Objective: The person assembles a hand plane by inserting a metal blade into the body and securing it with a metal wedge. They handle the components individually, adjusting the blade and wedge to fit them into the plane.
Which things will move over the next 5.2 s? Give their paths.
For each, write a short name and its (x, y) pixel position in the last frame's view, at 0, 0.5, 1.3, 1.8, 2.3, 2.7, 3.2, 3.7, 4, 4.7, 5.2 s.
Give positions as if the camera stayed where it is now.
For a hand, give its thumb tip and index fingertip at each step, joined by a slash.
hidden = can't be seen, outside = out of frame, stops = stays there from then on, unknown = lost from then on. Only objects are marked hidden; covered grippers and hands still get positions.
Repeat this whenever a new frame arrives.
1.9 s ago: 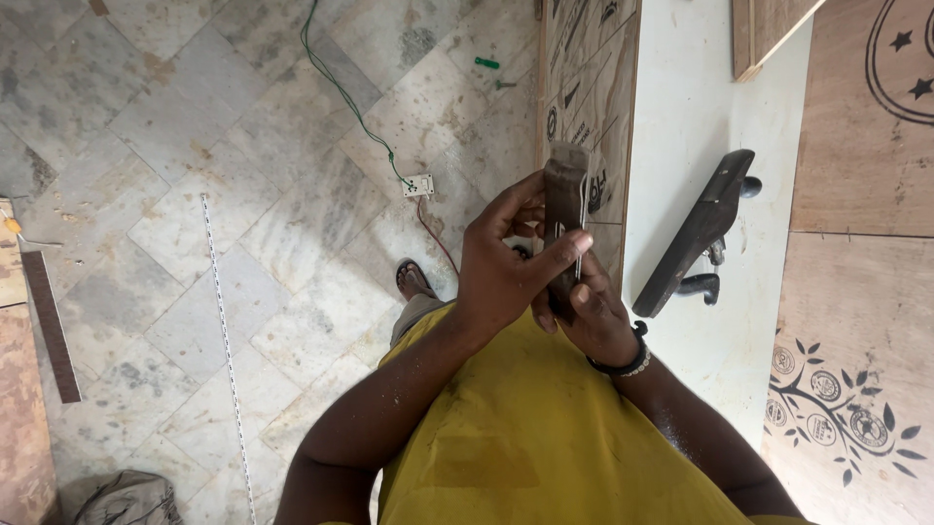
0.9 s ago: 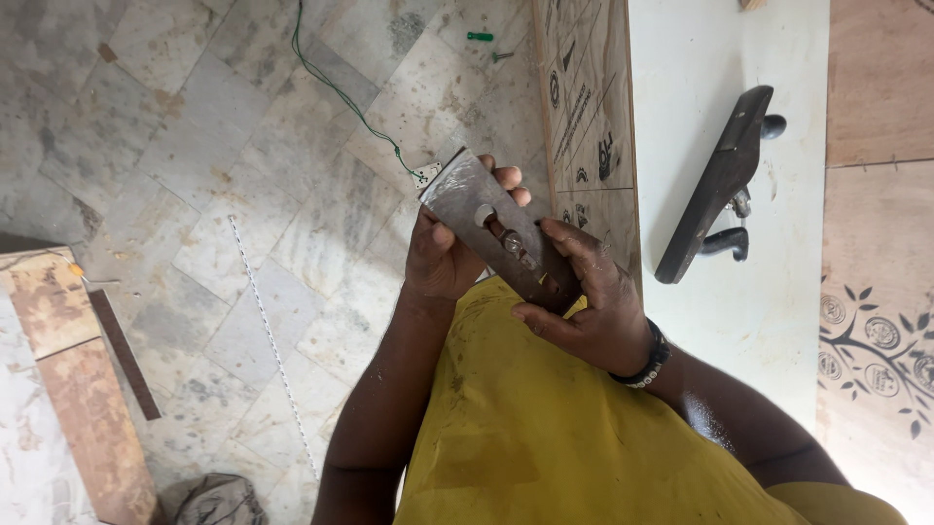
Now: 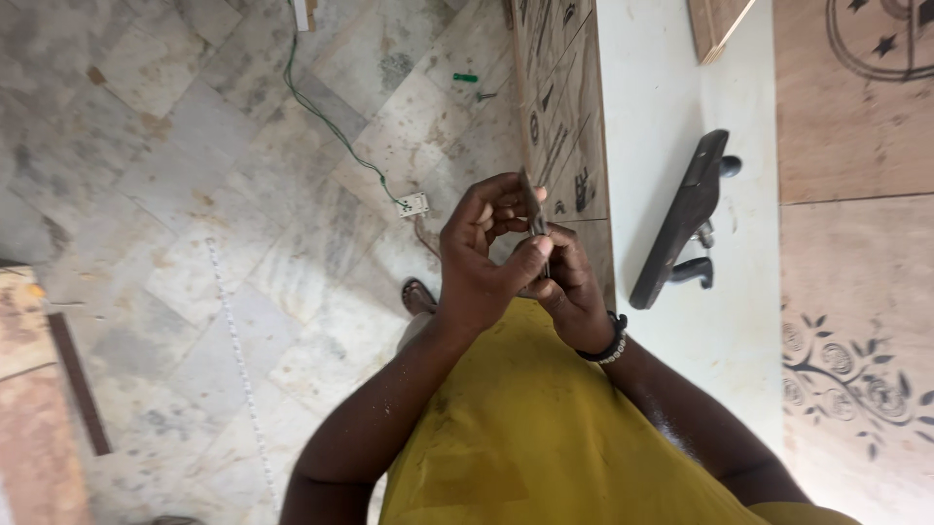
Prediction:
steel plane blade with chip breaker: (536, 227) (557, 230) (563, 231) (554, 228) (565, 229) (546, 228) (511, 235) (511, 224) (523, 236) stops
left hand: (544, 240)/(520, 178) (574, 246)/(543, 178) (572, 256)/(550, 189) (566, 250)/(541, 191) (583, 250)/(551, 196) (558, 248)/(533, 194) (516, 254)/(499, 197) (519, 242)/(499, 188) (531, 265)/(507, 198) (530, 257)/(507, 195) (530, 257)/(507, 195)
right hand: (544, 287)/(533, 235) (548, 283)/(557, 228) (560, 292)/(549, 269) (563, 282)/(543, 256) (580, 284)/(545, 243) (556, 286)/(529, 248) (516, 292)/(506, 245) (525, 285)/(512, 236) stops

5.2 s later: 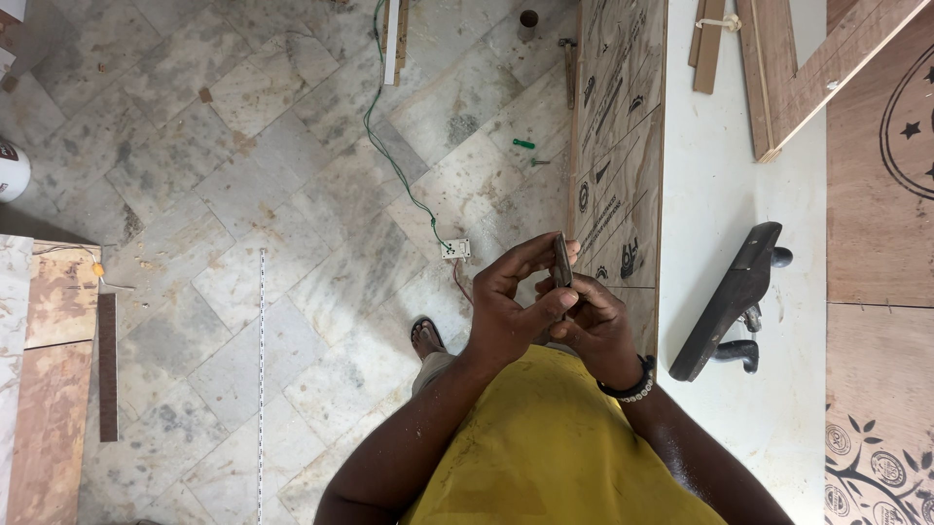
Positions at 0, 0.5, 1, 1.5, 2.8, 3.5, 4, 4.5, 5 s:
left hand: (571, 294)/(557, 237) (577, 302)/(564, 241) (580, 281)/(555, 228) (580, 282)/(554, 233) (578, 283)/(557, 233) (574, 281)/(555, 233) (574, 280)/(557, 230) (559, 279)/(539, 230) (567, 291)/(549, 237)
right hand: (557, 331)/(555, 279) (556, 332)/(558, 282) (564, 319)/(549, 295) (565, 319)/(553, 306) (559, 322)/(552, 312) (549, 318)/(545, 293) (550, 319)/(548, 301) (565, 307)/(557, 277) (561, 303)/(557, 297)

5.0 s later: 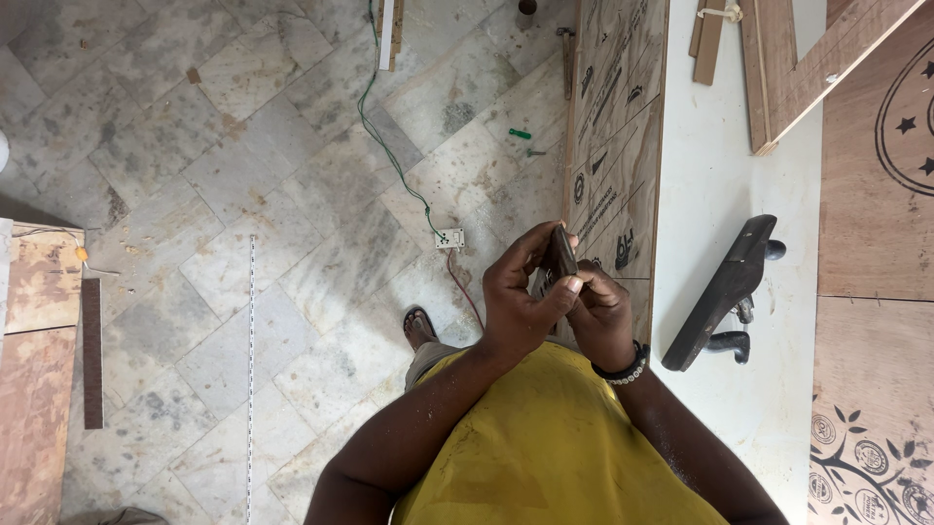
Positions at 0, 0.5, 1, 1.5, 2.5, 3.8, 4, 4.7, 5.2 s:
steel plane blade with chip breaker: (560, 260) (577, 275) (566, 264) (572, 264) (583, 278) (573, 282) (572, 282) (542, 298) (578, 354)
left hand: (573, 280)/(555, 224) (599, 294)/(579, 235) (577, 279)/(563, 227) (585, 282)/(569, 229) (613, 302)/(591, 238) (619, 304)/(592, 241) (617, 303)/(590, 243) (575, 278)/(572, 253) (637, 399)/(649, 343)
right hand: (563, 292)/(560, 285) (590, 286)/(566, 258) (580, 289)/(560, 276) (573, 283)/(554, 253) (603, 283)/(562, 252) (547, 310)/(549, 300) (551, 311)/(550, 303) (528, 321)/(524, 327) (528, 357)/(523, 342)

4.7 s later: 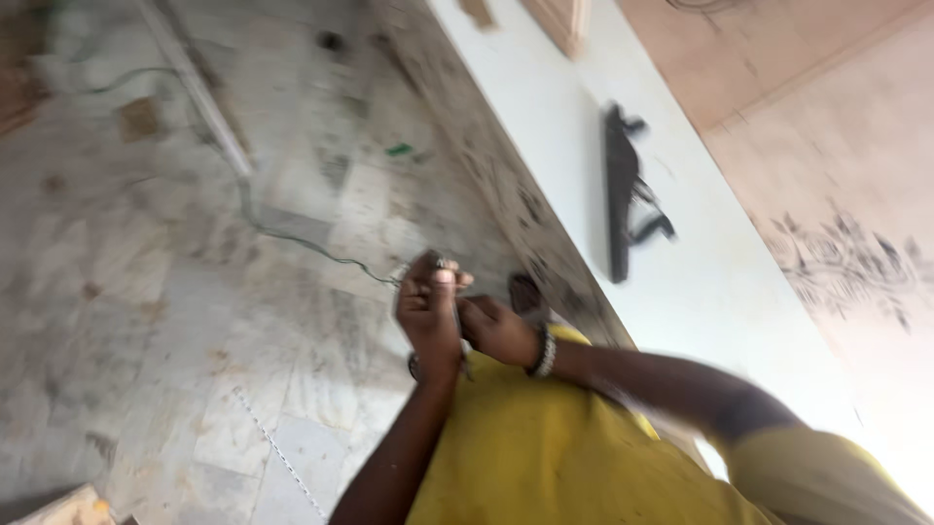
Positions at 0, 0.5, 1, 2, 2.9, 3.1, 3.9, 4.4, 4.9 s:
steel plane blade with chip breaker: (452, 302) (513, 323) (584, 329) (501, 332) (427, 343) (419, 337) stops
left hand: (451, 274)/(439, 254) (567, 333)/(545, 280) (594, 296)/(591, 285) (476, 286)/(506, 296) (411, 323)/(424, 324) stops
right hand: (464, 323)/(467, 329) (487, 351)/(479, 339) (633, 376)/(639, 367) (723, 372)/(745, 381) (426, 283)/(429, 284) (422, 294)/(416, 274) (420, 298)/(414, 277) stops

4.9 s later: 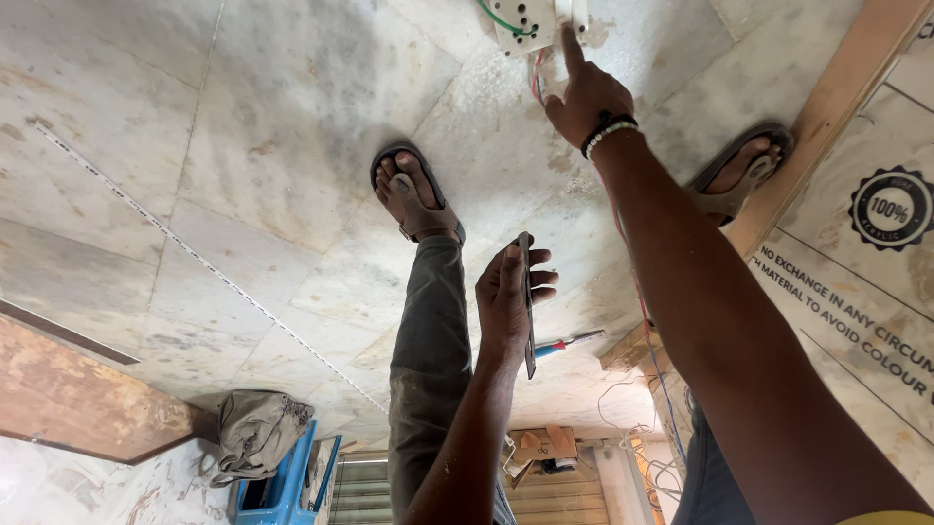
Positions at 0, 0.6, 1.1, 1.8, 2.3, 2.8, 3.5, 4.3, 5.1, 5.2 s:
steel plane blade with chip breaker: (527, 305) (525, 304) (526, 306) (528, 333) (542, 333) (534, 364) (535, 353) (569, 320) (565, 348) (570, 343)
left hand: (511, 250)/(534, 241) (510, 250)/(533, 241) (510, 253)/(532, 244) (511, 275)/(534, 274) (523, 299)/(544, 292) (519, 305)/(538, 295) (514, 293)/(535, 284) (552, 285)/(570, 278) stops
right hand: (552, 102)/(573, 21) (555, 81)/(573, 5) (554, 86)/(576, 18) (522, 129)/(546, 55) (562, 114)/(591, 86) (570, 95)/(596, 80) (556, 98)/(594, 60) (583, 94)/(612, 80) (581, 88)/(606, 65) (583, 94)/(607, 71)

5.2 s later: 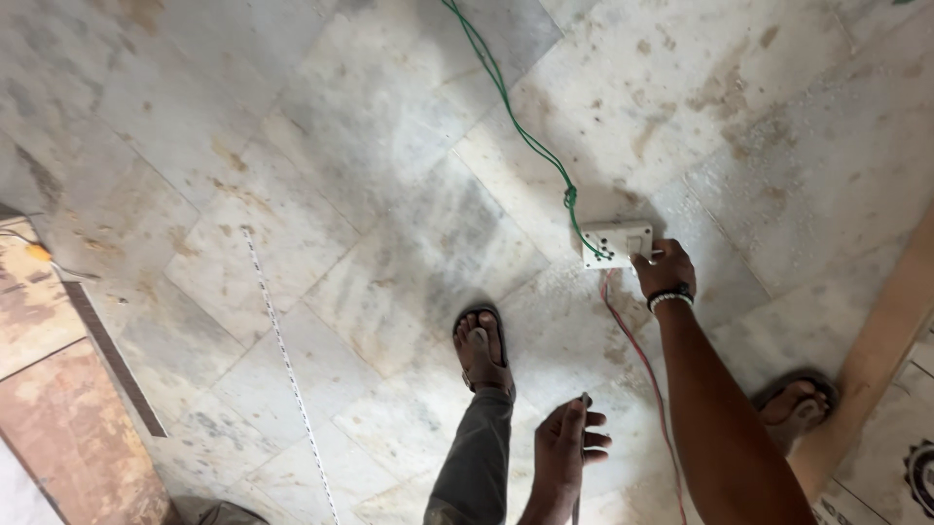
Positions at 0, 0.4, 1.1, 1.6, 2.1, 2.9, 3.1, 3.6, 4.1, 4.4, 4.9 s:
steel plane blade with chip breaker: (581, 459) (588, 453) (590, 440) (588, 437) (584, 436) (592, 429) (593, 428) (599, 428) (581, 443) (589, 496) outside
left hand: (576, 402)/(592, 403) (581, 405)/(596, 409) (585, 401)/(601, 405) (585, 401)/(598, 403) (578, 401)/(592, 403) (584, 393)/(600, 396) (585, 394)/(600, 395) (593, 393)/(609, 397) (580, 386)/(598, 384) (566, 450)/(605, 457) outside
right hand: (632, 257)/(654, 248) (633, 265)/(655, 256) (645, 274)/(686, 257) (652, 344)/(685, 335) (630, 253)/(651, 254) (637, 254)/(658, 255) (637, 253)/(659, 255) (648, 254)/(676, 252) (663, 375)/(685, 350) (616, 462)/(633, 428) outside

